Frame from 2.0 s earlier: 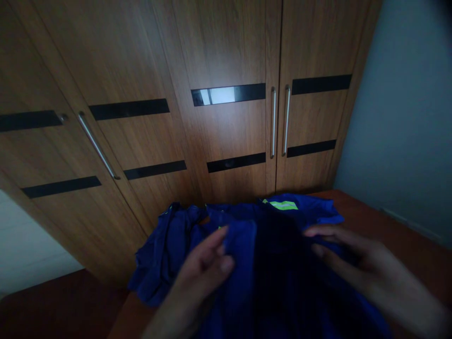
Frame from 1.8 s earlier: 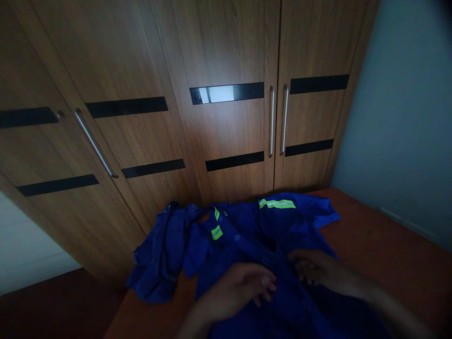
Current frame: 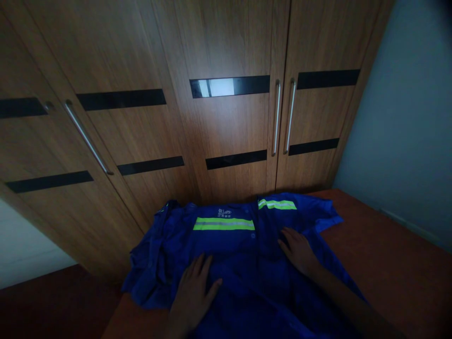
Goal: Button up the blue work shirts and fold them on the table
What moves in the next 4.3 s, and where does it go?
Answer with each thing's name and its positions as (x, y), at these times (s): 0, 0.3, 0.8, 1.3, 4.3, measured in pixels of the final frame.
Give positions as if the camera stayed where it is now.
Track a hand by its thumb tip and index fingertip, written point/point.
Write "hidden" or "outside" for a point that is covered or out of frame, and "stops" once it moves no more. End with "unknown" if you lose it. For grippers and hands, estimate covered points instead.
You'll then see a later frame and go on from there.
left hand: (217, 277)/(212, 256) (218, 265)/(215, 245) (210, 251)/(214, 240) (206, 257)/(208, 245) unknown
right hand: (280, 239)/(280, 231) (277, 233)/(277, 225) (278, 247)/(277, 234) (281, 234)/(279, 223) (257, 330)/(248, 317)

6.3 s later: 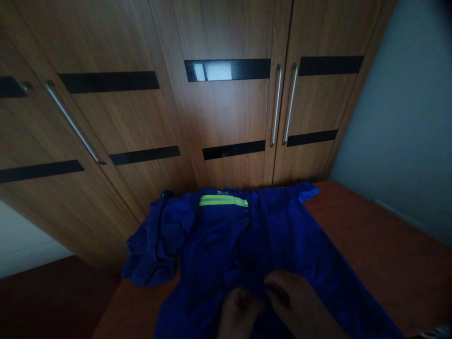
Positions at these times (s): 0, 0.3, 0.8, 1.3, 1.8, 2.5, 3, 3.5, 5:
left hand: (262, 296)/(257, 305) (262, 289)/(257, 300) (263, 290)/(265, 294) (241, 296)/(245, 306) (235, 241)/(234, 246) (239, 235)/(240, 229) (248, 292)/(260, 285) (258, 250)/(257, 247) (249, 248)/(255, 249)
right hand: (274, 292)/(263, 290) (268, 292)/(260, 286) (271, 283)/(263, 284) (260, 282)/(268, 297) (262, 251)/(257, 244) (276, 259)/(273, 250) (270, 249)/(266, 251) (266, 245)/(264, 243) (262, 253)/(256, 251)

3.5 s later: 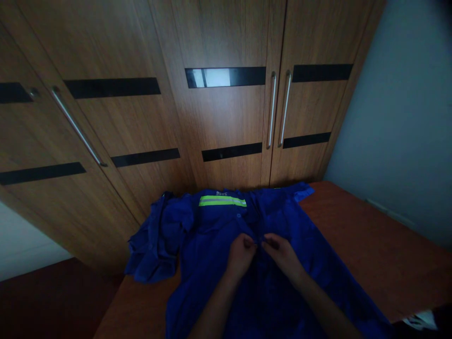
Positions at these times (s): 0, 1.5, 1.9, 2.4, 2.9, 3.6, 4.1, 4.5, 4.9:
left hand: (255, 247)/(255, 244) (247, 245)/(252, 245) (249, 246)/(255, 245) (250, 240)/(251, 245) (252, 248)/(251, 246) (251, 245)/(253, 247) (250, 256)/(251, 249) (250, 267)/(254, 261) (246, 227)/(245, 223)
right hand: (262, 242)/(261, 241) (259, 249)/(254, 248) (261, 251)/(255, 250) (252, 254)/(245, 243) (258, 240)/(255, 245) (257, 240)/(257, 247) (268, 246)/(262, 240) (276, 259)/(271, 261) (254, 229)/(251, 230)

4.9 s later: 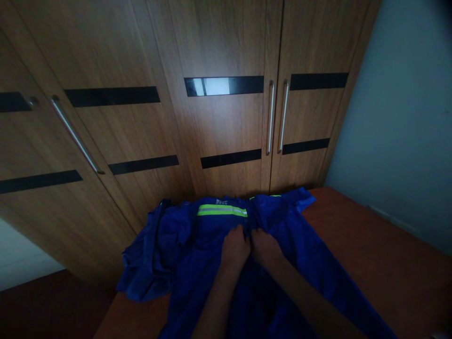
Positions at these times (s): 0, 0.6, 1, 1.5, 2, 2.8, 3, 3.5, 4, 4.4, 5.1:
left hand: (247, 238)/(246, 233) (248, 242)/(247, 240) (243, 232)/(245, 234) (245, 231)/(243, 230) (240, 231)/(243, 230) (245, 231)/(243, 234) (244, 234)/(243, 233) (249, 236)/(247, 235) (249, 245)/(253, 248) (255, 250)/(257, 255) (250, 242)/(255, 244)
right hand: (255, 240)/(252, 241) (252, 232)/(250, 236) (249, 233)/(248, 230) (250, 229)/(248, 226) (248, 235)/(246, 231) (245, 252)/(241, 232) (246, 240)/(242, 231) (252, 231)/(252, 236) (253, 233)/(258, 243) (260, 238)/(256, 236) (261, 236)/(257, 235)

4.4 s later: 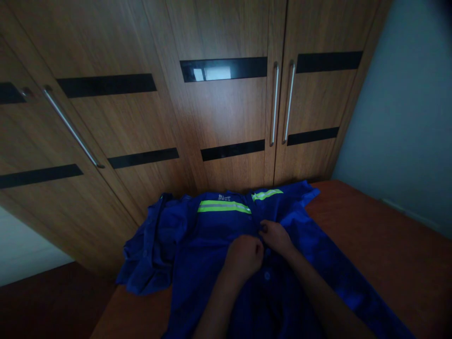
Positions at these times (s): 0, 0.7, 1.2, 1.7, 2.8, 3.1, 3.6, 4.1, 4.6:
left hand: (257, 243)/(260, 249) (252, 236)/(257, 238) (251, 239)/(257, 240) (244, 213)/(245, 213) (249, 223)/(255, 222) (253, 223)/(252, 220) (250, 223)/(249, 219) (252, 225)/(252, 219) (260, 239)/(264, 244)
right hand: (263, 232)/(259, 230) (264, 230)/(260, 228) (264, 229)/(259, 224) (259, 224)/(255, 218) (256, 236)/(254, 220) (253, 237)/(251, 220) (256, 223)/(255, 222) (257, 220)/(259, 227) (257, 221)/(257, 224)

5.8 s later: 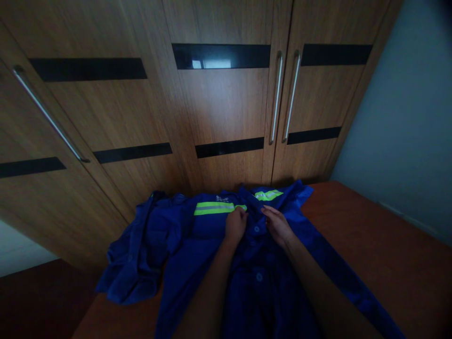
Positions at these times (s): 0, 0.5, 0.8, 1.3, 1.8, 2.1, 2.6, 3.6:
left hand: (247, 215)/(246, 216) (243, 202)/(243, 201) (249, 208)/(252, 206) (247, 209)/(250, 208) (247, 215)/(251, 210) (247, 215)/(247, 207) (247, 219)/(249, 212) (241, 223)/(245, 224)
right hand: (261, 209)/(260, 207) (261, 207)/(259, 203) (257, 211)/(256, 205) (253, 216)/(253, 208) (249, 226)/(249, 209) (248, 224)/(247, 210) (253, 213)/(252, 215) (257, 229)/(258, 234)

